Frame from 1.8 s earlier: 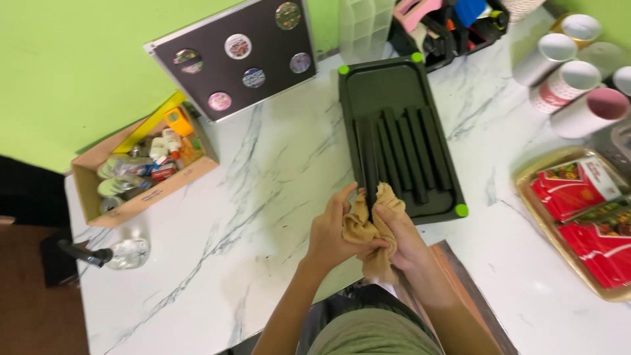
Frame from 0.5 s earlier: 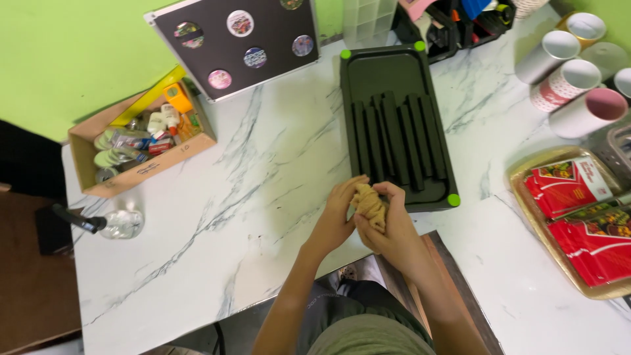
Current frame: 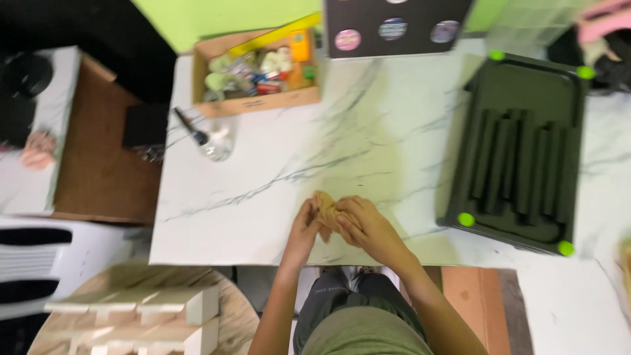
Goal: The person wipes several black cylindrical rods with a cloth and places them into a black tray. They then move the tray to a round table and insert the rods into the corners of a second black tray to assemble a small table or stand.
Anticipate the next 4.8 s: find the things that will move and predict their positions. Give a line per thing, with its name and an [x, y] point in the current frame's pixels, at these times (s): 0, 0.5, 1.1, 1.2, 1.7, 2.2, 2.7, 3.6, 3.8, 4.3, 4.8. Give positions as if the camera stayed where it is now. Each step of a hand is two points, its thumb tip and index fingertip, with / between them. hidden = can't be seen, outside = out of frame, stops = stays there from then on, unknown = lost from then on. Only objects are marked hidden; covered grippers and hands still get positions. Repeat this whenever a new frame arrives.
tan cloth: [326, 211] [244, 225] [252, 213] [256, 209] [241, 204] [242, 217] [246, 181] [283, 218] [284, 213] [274, 202] [186, 137]
left hand: [324, 216]/[327, 203] [237, 219]/[234, 215] [210, 224]/[200, 226] [214, 216]/[209, 223] [244, 199]/[240, 179] [223, 207]/[229, 185] [212, 172]/[202, 157] [260, 219]/[256, 208] [264, 217]/[247, 208] [262, 214]/[260, 206] [177, 157]/[158, 140]
right hand: [339, 219]/[338, 207] [263, 226]/[259, 203] [287, 176]/[289, 178] [288, 167]/[291, 170] [257, 204]/[241, 191] [265, 196]/[258, 177] [271, 138]/[268, 130] [290, 194]/[289, 184] [295, 191]/[302, 177] [281, 188]/[285, 183] [205, 124]/[203, 98]

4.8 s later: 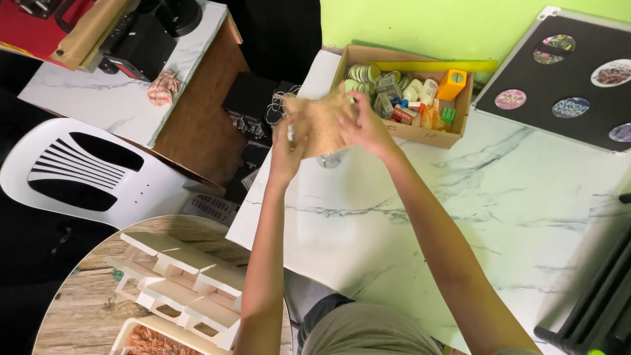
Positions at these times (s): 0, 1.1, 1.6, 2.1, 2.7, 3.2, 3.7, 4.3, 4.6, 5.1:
tan cloth: [320, 122] [317, 106] [315, 109] [314, 117] [314, 117] [314, 117] [314, 117] [314, 117] [314, 117] hidden
black tray with green corner caps: [609, 311] [609, 311] [609, 311] [609, 311] [609, 311] outside [625, 316] [433, 296] [330, 340] outside
bunch of black rods: outside outside outside outside outside outside outside [449, 332] outside outside
left hand: [304, 138]/[295, 115] [325, 142]/[325, 135] [302, 137]/[291, 125] [334, 161]/[330, 147] [489, 266]/[497, 256] [574, 317]/[557, 283] [560, 324]/[540, 298] outside/[379, 335] outside outside
right hand: [342, 117]/[352, 90] [319, 138]/[336, 112] [321, 136]/[341, 107] [360, 170]/[376, 137] [562, 304]/[612, 288] outside outside [501, 339]/[486, 309] outside/[384, 325] outside/[276, 351]

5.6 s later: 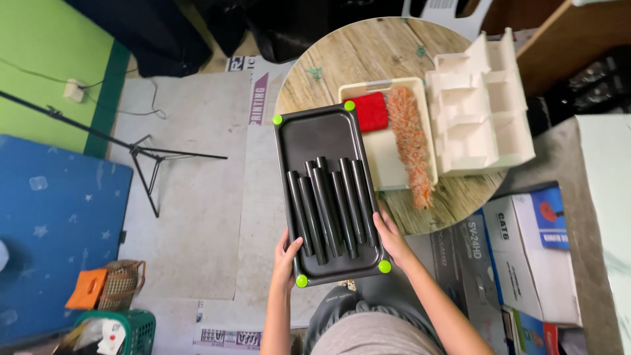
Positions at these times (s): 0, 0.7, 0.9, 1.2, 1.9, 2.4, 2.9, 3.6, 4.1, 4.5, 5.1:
black tray with green corner caps: [328, 194] [309, 196] [313, 193] [307, 200] [316, 206] [307, 181] [316, 190] [306, 214] stops
cream plastic basket: [388, 134] [379, 164] [380, 157] [386, 134] [349, 132] [369, 125] [378, 129] [293, 108] [281, 77] [290, 90] [297, 64]
red folded cloth: [370, 111] [360, 138] [361, 133] [366, 110] [319, 116] [337, 109] [344, 116] [260, 126] [255, 99] [267, 116] [274, 87]
orange fluffy duster: [410, 144] [400, 175] [401, 168] [410, 145] [376, 133] [398, 122] [409, 122] [310, 84] [294, 52] [295, 68] [305, 43]
bunch of black rods: [328, 208] [309, 203] [313, 202] [311, 207] [318, 206] [311, 175] [319, 183] [309, 198] stops
left hand: [301, 240]/[296, 223] [285, 234]/[285, 222] [285, 232]/[285, 220] [285, 237]/[286, 228] [303, 233]/[299, 222] [312, 198]/[311, 192] [310, 199]/[300, 188] [249, 180]/[233, 174] [253, 145]/[238, 148] [255, 145]/[230, 150] [270, 143]/[247, 135]
right hand: [377, 215]/[376, 201] [376, 213]/[370, 214] [379, 207]/[375, 207] [385, 185]/[383, 183] [370, 188]/[367, 189] [389, 195]/[385, 196] [405, 196]/[401, 198] [339, 143]/[340, 144] [331, 118]/[331, 102] [339, 121]/[337, 107] [338, 121]/[348, 97]

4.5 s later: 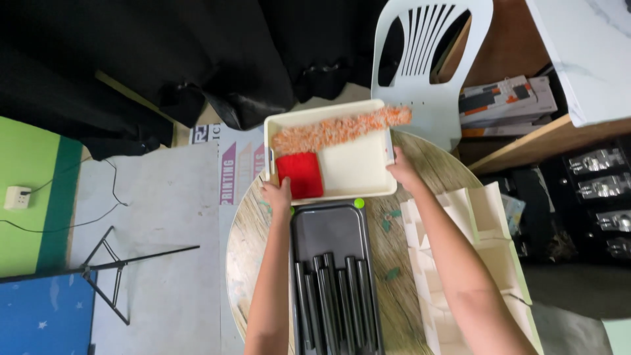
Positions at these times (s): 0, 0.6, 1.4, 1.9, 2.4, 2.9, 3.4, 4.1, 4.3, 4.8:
black tray with green corner caps: [333, 281] [333, 281] [351, 287] [347, 327] [338, 305] [345, 301] [344, 338] [344, 338] [344, 338] [343, 324]
cream plastic basket: [330, 152] [342, 139] [314, 188] stops
red folded cloth: [300, 175] [309, 158] [283, 204] stops
orange fluffy duster: [340, 129] [355, 117] [323, 171] stops
bunch of black rods: [333, 301] [333, 301] [349, 307] [330, 338] [317, 306] [320, 296] [311, 314] [324, 302] [323, 305] [315, 301]
left hand: [288, 177]/[261, 179] [305, 181]/[281, 167] [309, 281]/[308, 273] [315, 280]/[307, 279] [314, 258]/[310, 252] [324, 252]/[323, 245] [295, 323]/[286, 301] [303, 308]/[276, 287] [286, 315]/[264, 296] [261, 327]/[246, 315]
right hand: [387, 166]/[388, 149] [385, 172]/[402, 146] [387, 284]/[389, 270] [361, 352]/[361, 336] [339, 338]/[338, 327] [341, 337]/[335, 339] [356, 306]/[353, 299] [354, 281]/[361, 259] [382, 288]/[390, 267] [407, 289]/[415, 281]

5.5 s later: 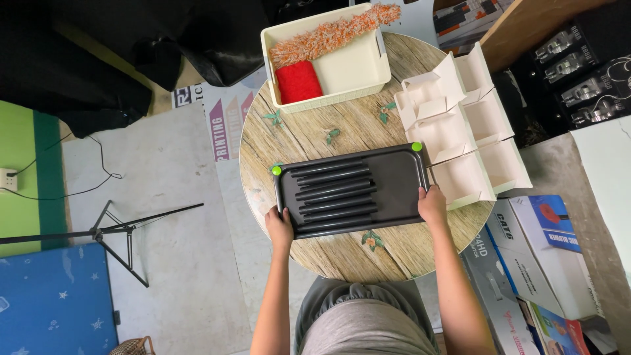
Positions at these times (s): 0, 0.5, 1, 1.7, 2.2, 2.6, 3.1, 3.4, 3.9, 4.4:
black tray with green corner caps: [352, 191] [352, 191] [345, 180] [322, 115] [319, 115] [326, 110] [325, 109] [370, 113] stops
bunch of black rods: [334, 195] [335, 194] [329, 186] [308, 124] [306, 124] [313, 118] [309, 114] [351, 110] stops
black rod: hidden hidden hidden hidden hidden hidden hidden hidden [342, 126] [346, 159]
left hand: [285, 208]/[278, 205] [285, 204]/[280, 204] [274, 198]/[269, 198] [265, 146]/[260, 147] [267, 153]/[264, 156] [271, 143]/[268, 146] [273, 149]/[264, 147] [284, 148]/[280, 135] [325, 150]/[320, 137] [324, 193]/[313, 180]
right hand: [420, 186]/[427, 190] [423, 186]/[430, 190] [425, 176]/[433, 179] [396, 122]/[403, 121] [396, 127]/[402, 128] [398, 124]/[405, 127] [396, 124]/[402, 119] [362, 144]/[365, 123] [365, 162]/[365, 146] [335, 167]/[334, 160]

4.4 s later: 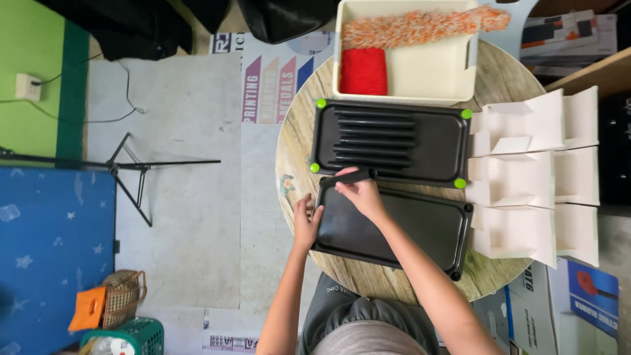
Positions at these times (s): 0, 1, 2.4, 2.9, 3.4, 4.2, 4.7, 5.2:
black rod: [350, 177] [298, 207] [312, 188] [322, 196] [320, 195] [302, 184] stops
black rod: hidden hidden hidden hidden [369, 168] [389, 161] [355, 215] [335, 222]
left hand: [323, 208]/[313, 195] [341, 198]/[330, 182] [333, 191]/[331, 180] [334, 196]/[330, 189] [333, 207]/[323, 194] [327, 217]/[315, 204] [331, 227]/[320, 209] [326, 223]/[317, 213]
right hand: [338, 184]/[337, 177] [319, 189]/[327, 175] [327, 170]/[336, 183] [324, 191]/[334, 193] [378, 173]/[377, 166] [408, 162]/[405, 157] [363, 226]/[371, 212] [337, 234]/[335, 221]

